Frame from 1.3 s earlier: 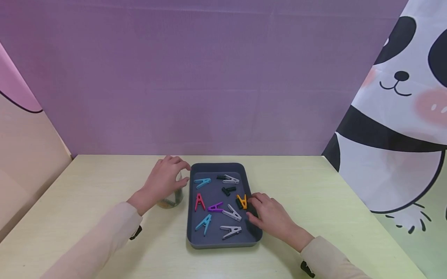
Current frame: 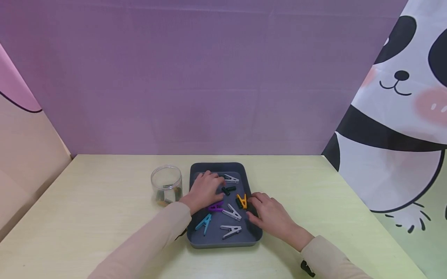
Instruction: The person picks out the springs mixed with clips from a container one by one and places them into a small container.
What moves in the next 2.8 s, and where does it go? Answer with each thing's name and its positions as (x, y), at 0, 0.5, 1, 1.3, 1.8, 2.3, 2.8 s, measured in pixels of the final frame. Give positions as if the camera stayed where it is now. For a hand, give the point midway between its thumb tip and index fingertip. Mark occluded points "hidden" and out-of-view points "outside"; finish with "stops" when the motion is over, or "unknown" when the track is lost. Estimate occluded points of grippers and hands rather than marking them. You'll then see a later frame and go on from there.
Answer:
left hand: (233, 188) (233, 188) (233, 188) (233, 189) (232, 190) (230, 190) (225, 184)

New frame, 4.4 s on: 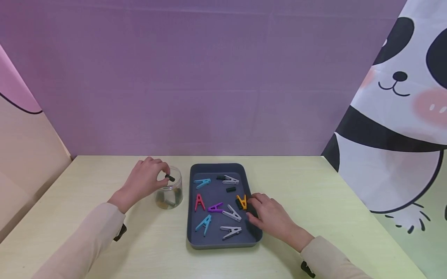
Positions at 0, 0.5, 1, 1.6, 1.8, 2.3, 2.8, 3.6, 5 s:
left hand: (178, 176) (180, 176) (185, 172) (205, 176) (212, 180) (226, 188) (235, 188) (236, 188) (238, 183)

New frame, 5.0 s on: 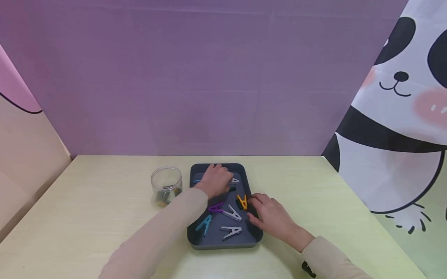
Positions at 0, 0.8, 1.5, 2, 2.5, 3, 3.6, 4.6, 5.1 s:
small black spring: (232, 189) (232, 189) (231, 190) (233, 190) (227, 188) (210, 181) (189, 172) (166, 177) hidden
left hand: (238, 183) (239, 187) (238, 187) (237, 187) (232, 185) (216, 180) (196, 171) (174, 176) (174, 176)

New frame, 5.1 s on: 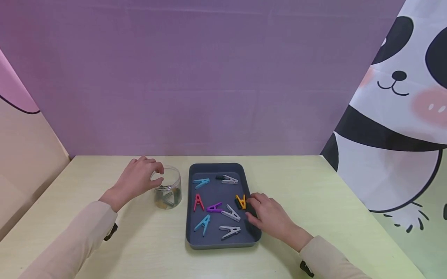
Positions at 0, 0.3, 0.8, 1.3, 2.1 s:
left hand: (173, 176) (173, 175) (180, 170) (198, 167) (223, 167)

